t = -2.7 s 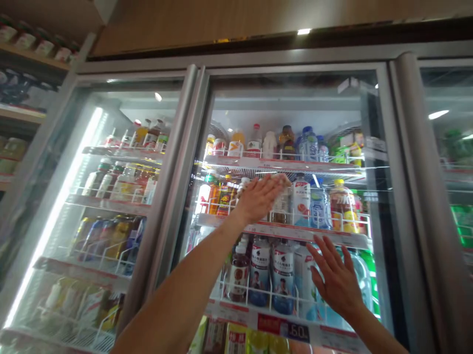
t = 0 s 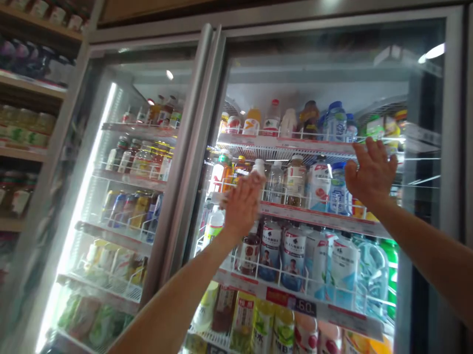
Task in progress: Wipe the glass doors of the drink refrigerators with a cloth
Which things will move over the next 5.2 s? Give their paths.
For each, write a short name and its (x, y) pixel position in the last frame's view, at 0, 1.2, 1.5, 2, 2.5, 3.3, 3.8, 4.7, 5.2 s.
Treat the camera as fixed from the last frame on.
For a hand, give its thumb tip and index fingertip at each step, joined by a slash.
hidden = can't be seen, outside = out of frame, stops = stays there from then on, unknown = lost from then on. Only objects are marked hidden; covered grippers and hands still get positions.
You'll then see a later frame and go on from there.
small pale cleaning cloth: (248, 184) (215, 204) (259, 268) (264, 190) (278, 171) (292, 168) (310, 188) (384, 187) (356, 181)
left hand: (255, 204)/(259, 185) (227, 228)/(230, 211) (247, 280)/(265, 277) (268, 214)/(280, 197) (283, 198)/(295, 180) (293, 194)/(308, 176) (307, 201)/(322, 180) (277, 203)/(272, 177) (276, 204)/(275, 177)
right hand: (349, 159)/(354, 143) (349, 161)/(353, 143) (345, 160)/(352, 142) (339, 194)/(340, 171) (343, 195)/(342, 174) (352, 195)/(343, 179) (354, 194)/(343, 179) (351, 200)/(360, 185) (336, 207)/(332, 194)

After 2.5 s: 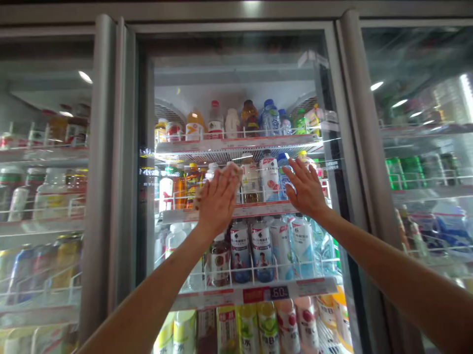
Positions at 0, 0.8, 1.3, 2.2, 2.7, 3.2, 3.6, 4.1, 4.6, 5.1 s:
small pale cleaning cloth: (225, 177) (237, 171) (257, 186) (311, 173) (292, 171) (247, 194) (252, 205) (276, 224) (281, 248) (283, 267)
left hand: (236, 202)/(242, 182) (243, 196)/(252, 176) (258, 199)/(264, 177) (231, 209)/(219, 184) (230, 210)/(220, 184) (228, 218)/(219, 191) (222, 228)/(214, 206) unknown
right hand: (286, 186)/(280, 167) (292, 184)/(283, 172) (293, 183)/(283, 172) (292, 189)/(295, 175) (282, 198)/(277, 187) (259, 217)/(251, 204) (260, 229)/(253, 213) (287, 250)/(280, 233) (283, 272)/(277, 254) (281, 289)/(274, 269)

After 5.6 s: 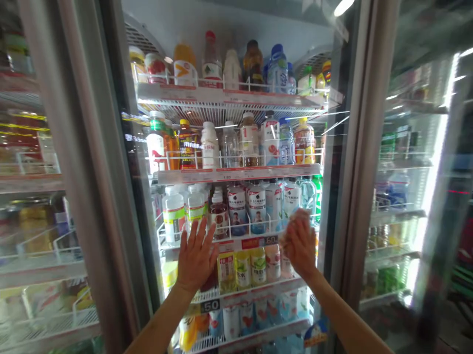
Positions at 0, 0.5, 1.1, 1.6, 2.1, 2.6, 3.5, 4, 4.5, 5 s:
small pale cleaning cloth: (296, 222) (320, 229) (283, 238) (257, 234) (287, 217) (298, 205) (285, 209) (250, 216) (286, 197) (300, 187)
right hand: (286, 239)/(284, 225) (300, 243)/(305, 229) (277, 256)/(278, 240) (262, 251)/(256, 234) (274, 238)/(273, 222) (276, 230)/(279, 213) (277, 229)/(280, 213) (258, 233)/(250, 218) (268, 220)/(267, 204) (276, 212)/(280, 194)

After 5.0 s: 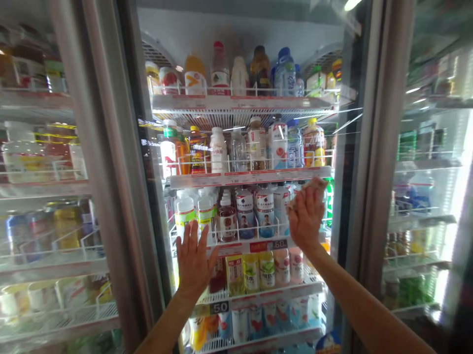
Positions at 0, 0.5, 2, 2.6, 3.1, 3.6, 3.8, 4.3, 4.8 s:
small pale cleaning cloth: (310, 192) (278, 198) (303, 147) (322, 114) (335, 69) (244, 61) (240, 57) (227, 63) (236, 102)
left hand: (215, 245)/(208, 227) (220, 225)/(211, 205) (208, 176)/(191, 153) (213, 141)/(195, 120) (191, 115)/(172, 96) (187, 112)/(168, 90) (182, 116)/(167, 93) (141, 107)/(121, 80) (183, 136)/(173, 113)
right hand: (286, 216)/(289, 198) (281, 216)/(278, 199) (290, 172)/(291, 153) (303, 139)/(303, 122) (303, 98)/(309, 79) (243, 97)/(237, 78) (236, 94)/(229, 74) (204, 111)/(198, 91) (230, 136)/(224, 117)

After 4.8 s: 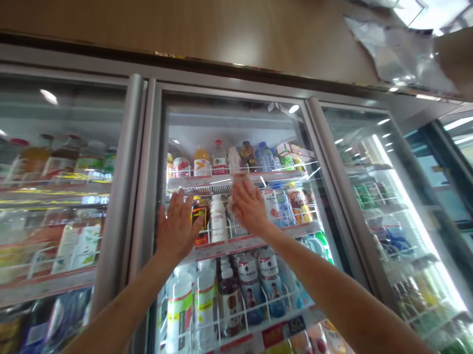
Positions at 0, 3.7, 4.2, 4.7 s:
small pale cleaning cloth: (240, 183) hidden (262, 267) (245, 323)
left hand: (201, 215)/(192, 196) (229, 274)/(220, 252) (224, 279)/(218, 255) (207, 328)/(209, 296)

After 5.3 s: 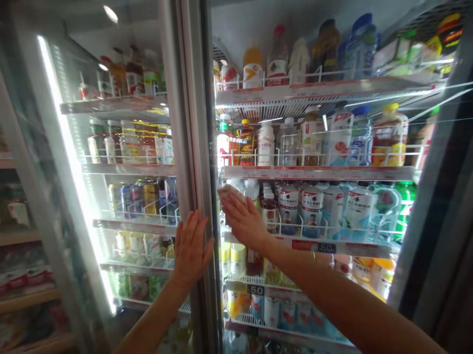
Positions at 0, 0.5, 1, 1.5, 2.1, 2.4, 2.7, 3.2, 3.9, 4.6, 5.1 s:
small pale cleaning cloth: (229, 195) (235, 167) (242, 135) (410, 71) (407, 74) (325, 69) (380, 9) (348, 39) (296, 61) (296, 58) (336, 87)
left hand: (211, 239)/(208, 219) (209, 218)/(205, 197) (227, 166)/(220, 141) (256, 128)/(244, 108) (260, 120)/(247, 98) (262, 111)/(249, 89) (262, 111)/(250, 88) (263, 110)/(252, 87) (297, 86)/(293, 59) (310, 90)/(305, 64) (326, 112)/(332, 85)
right hand: (232, 233)/(221, 223) (230, 198)/(221, 188) (242, 155)/(234, 143) (349, 112)/(355, 91) (385, 104)/(381, 87) (331, 101)/(321, 86) (337, 62)/(334, 43) (335, 80)/(334, 52) (386, 89)/(397, 61) (384, 91)/(401, 57) (375, 101)/(394, 72)

